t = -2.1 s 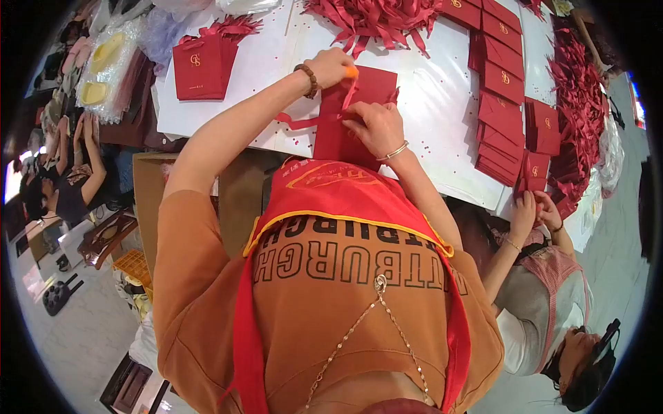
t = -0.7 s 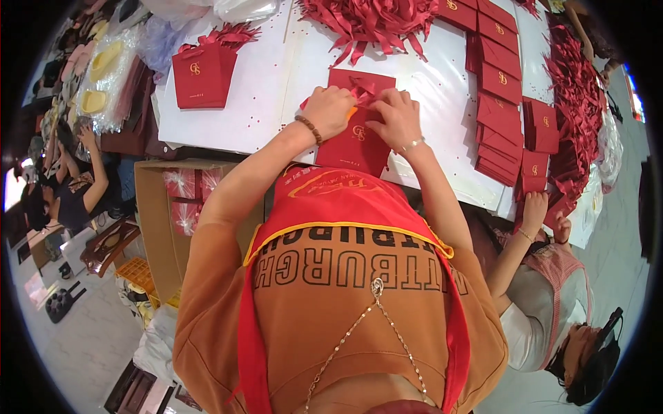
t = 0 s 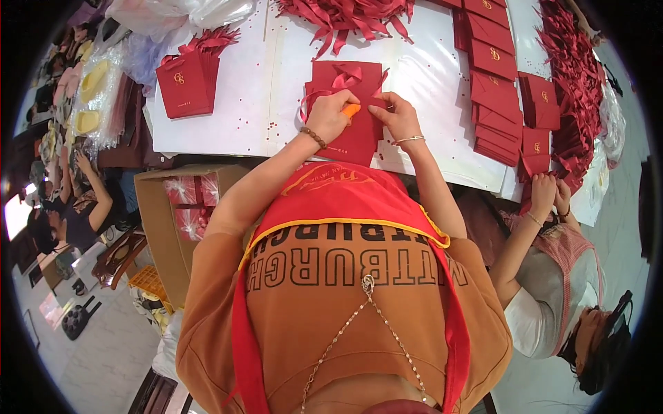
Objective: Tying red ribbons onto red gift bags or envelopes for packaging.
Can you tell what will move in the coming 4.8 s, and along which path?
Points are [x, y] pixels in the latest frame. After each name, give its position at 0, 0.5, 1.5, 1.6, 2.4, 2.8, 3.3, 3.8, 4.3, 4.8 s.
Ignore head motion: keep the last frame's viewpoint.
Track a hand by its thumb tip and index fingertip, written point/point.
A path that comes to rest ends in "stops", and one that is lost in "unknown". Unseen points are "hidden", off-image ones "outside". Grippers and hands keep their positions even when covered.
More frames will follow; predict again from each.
red gift bag with gold logo: [347, 132] [348, 135] [345, 138] [344, 137] [334, 134] [330, 135] [331, 135] [326, 132] [323, 125] [186, 89]
red satin ribbon: [305, 106] [298, 108] [295, 103] [295, 105] [316, 136] [316, 135] [321, 134] [318, 65] [320, 82] [182, 56]
left hand: [358, 108]/[359, 107] [355, 106]/[355, 102] [357, 106]/[357, 102] [358, 106]/[358, 101] [352, 101]/[345, 103] [320, 78]/[314, 76] [347, 91]/[343, 89] [324, 52]/[323, 55] [302, 98]/[297, 87] [163, 72]/[150, 71]
right hand: [371, 108]/[375, 101] [367, 111]/[370, 101] [366, 111]/[367, 102] [367, 112]/[368, 104] [356, 118]/[359, 110] [357, 120]/[360, 111] [355, 120]/[359, 110] [348, 129]/[348, 105] [340, 96]/[348, 87] [324, 95]/[321, 86]

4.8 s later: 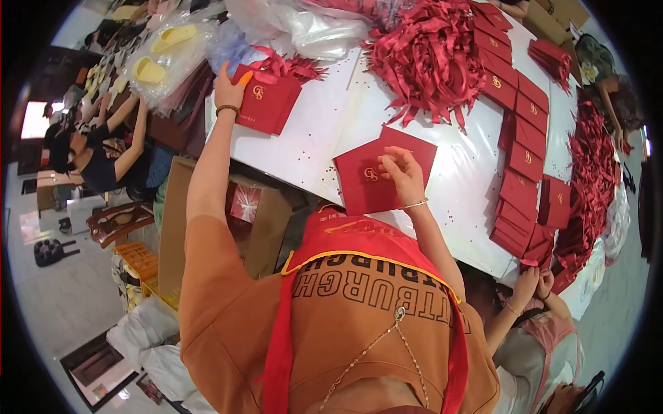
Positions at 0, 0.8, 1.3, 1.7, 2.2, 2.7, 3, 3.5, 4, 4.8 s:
red gift bag with gold logo: [261, 100] [269, 88] stops
red satin ribbon: [269, 68] [280, 57] [269, 57] stops
red gift bag with gold logo: [368, 181] [368, 181] [365, 177] [376, 184] [379, 186] [378, 189] [379, 190] [389, 193] stops
red satin ribbon: hidden hidden [397, 106] [325, 112] [329, 109] [326, 109] [326, 110] [338, 124] [351, 131] [346, 134]
left hand: [245, 74]/[233, 66] [262, 58]/[248, 62] [393, 110]/[400, 94] [330, 151]/[332, 139] [350, 150]/[354, 146] [344, 149]/[346, 143] [337, 146]/[341, 142] [380, 156]/[383, 151] [384, 167]/[385, 163] [383, 169]/[381, 162]
right hand: [386, 159]/[386, 150] [424, 169]/[424, 163] [380, 166]/[388, 146] [380, 177]/[388, 154] [383, 183]/[392, 157] [384, 178]/[393, 161] [384, 173]/[390, 163] [400, 174]/[405, 165] [394, 174]/[396, 161] [391, 176]/[390, 165]

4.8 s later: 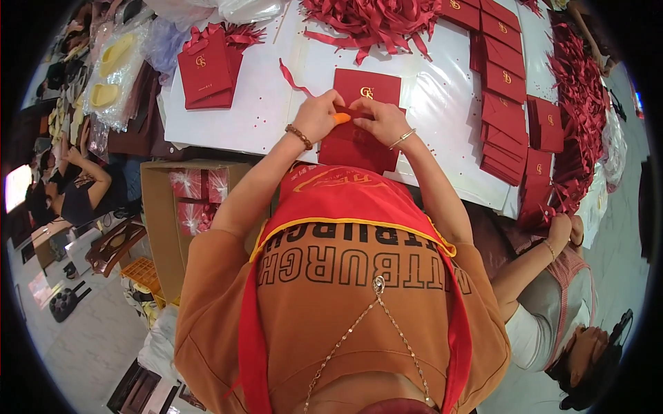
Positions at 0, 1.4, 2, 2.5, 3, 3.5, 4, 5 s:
red satin ribbon: [296, 87] [325, 112] [327, 124] [323, 129] [322, 130] [323, 130] [323, 130] [342, 137]
left hand: [345, 114]/[341, 107] [336, 89]/[335, 85] [361, 102]/[363, 100] [372, 122]/[375, 119] [372, 120]/[376, 113] [371, 123]/[373, 113] [373, 124]/[376, 115] [360, 82]/[359, 83]
right hand: [356, 119]/[353, 108] [356, 118]/[359, 107] [385, 127]/[387, 113] [384, 127]/[391, 117] [382, 128]/[387, 117] [379, 126]/[382, 119] [378, 129]/[380, 121] [373, 130]/[376, 120]

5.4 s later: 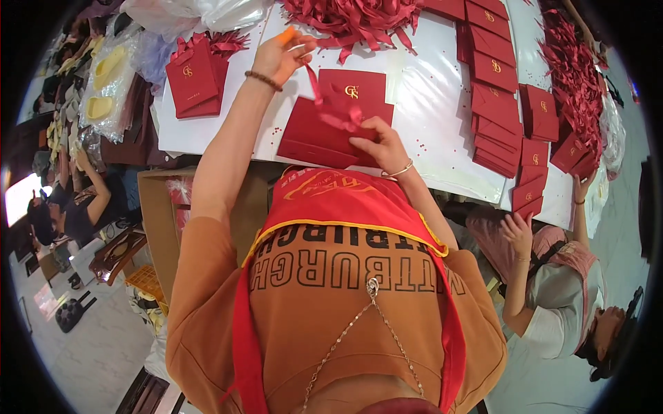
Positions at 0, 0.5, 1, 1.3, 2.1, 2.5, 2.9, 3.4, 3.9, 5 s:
red gift bag with gold logo: [329, 137] [358, 132] [356, 133] [355, 132] [354, 135] [354, 135] [353, 132] [351, 137] [351, 137] [343, 141]
red satin ribbon: [331, 118] [346, 81] [347, 87] [347, 81] hidden hidden [350, 79] [339, 85] [337, 84] hidden
red satin ribbon: [329, 42] [329, 42] [330, 43] [293, 80] [246, 126] [266, 134] [251, 134] [259, 141] [262, 139] [285, 128]
left hand: [294, 33]/[302, 36] [338, 90]/[339, 87] [300, 56]/[296, 52] [256, 118]/[253, 116] [318, 68]/[315, 68] [292, 86]/[296, 75] [322, 101]/[331, 96] [333, 112]/[333, 111] [333, 111]/[336, 107] [332, 109]/[329, 108]
right hand: [354, 143]/[355, 132] [396, 105]/[399, 99] [370, 116]/[370, 113] [357, 113]/[358, 109] [336, 89]/[326, 78] [332, 82]/[327, 68] [365, 109]/[369, 97] [349, 113]/[352, 101] [348, 114]/[346, 100] [342, 123]/[343, 115]

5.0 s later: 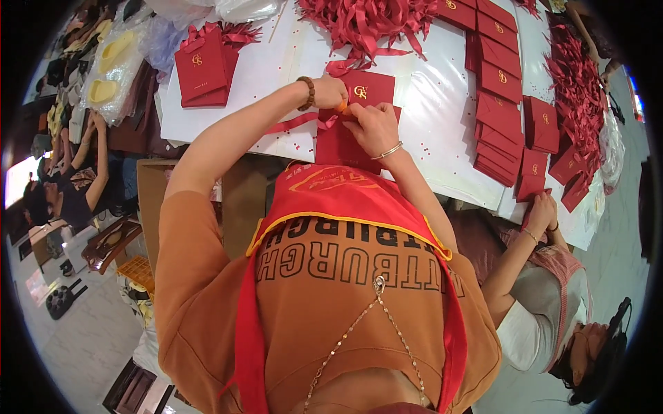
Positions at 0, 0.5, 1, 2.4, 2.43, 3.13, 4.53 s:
red satin ribbon: [295, 122] [309, 132] [291, 121] [332, 117] [327, 120] [313, 119] [330, 143]
left hand: [340, 108]/[337, 107] [336, 110]/[327, 78] [247, 135]/[250, 119] [365, 91]/[367, 92] [369, 101]/[370, 101] [362, 116]/[363, 111] [359, 116]/[356, 118]
right hand: [349, 122]/[352, 114] [351, 115]/[348, 102] [352, 114]/[349, 101] [383, 125]/[387, 115] [382, 123]/[387, 114] [374, 118]/[378, 110] [367, 128]/[368, 120]

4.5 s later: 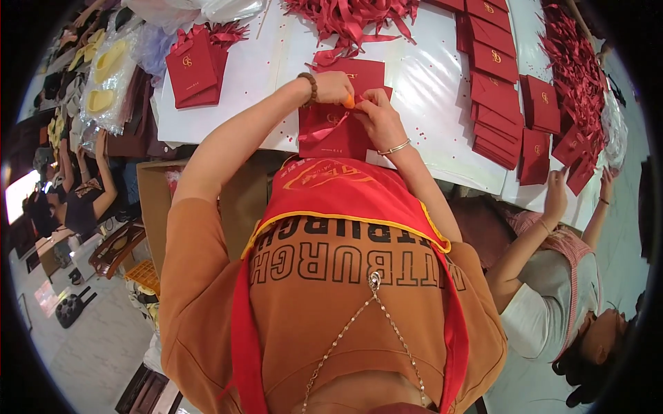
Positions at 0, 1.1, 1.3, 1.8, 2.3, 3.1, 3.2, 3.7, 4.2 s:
red gift bag with gold logo: [335, 129] [332, 130] [330, 125] [321, 109] [197, 61] [189, 64] stops
red satin ribbon: hidden hidden hidden [327, 58] [200, 23] [195, 15] stops
red satin ribbon: [321, 132] [323, 124] [324, 120] [337, 77] [190, 34] [181, 36] stops
red gift bag with gold logo: hidden hidden hidden hidden [345, 112] [345, 110] [349, 112] [345, 119] [347, 127]
red satin ribbon: hidden hidden hidden hidden [324, 54] [334, 50] [326, 49] [293, 82] [312, 68]
left hand: [349, 103]/[348, 107] [351, 91]/[342, 90] [351, 81]/[343, 87] [310, 75]/[312, 68] [181, 57]/[170, 54] [330, 69]/[327, 60] [313, 69]/[309, 63] [274, 87]/[280, 79] [325, 102]/[332, 94]
right hand: [359, 115]/[358, 107] [359, 113]/[360, 104] [355, 118]/[357, 104] [353, 104]/[364, 83] [329, 89]/[333, 74] [359, 91]/[360, 84] [364, 92]/[365, 84] [343, 105]/[347, 86] [340, 106]/[348, 93]

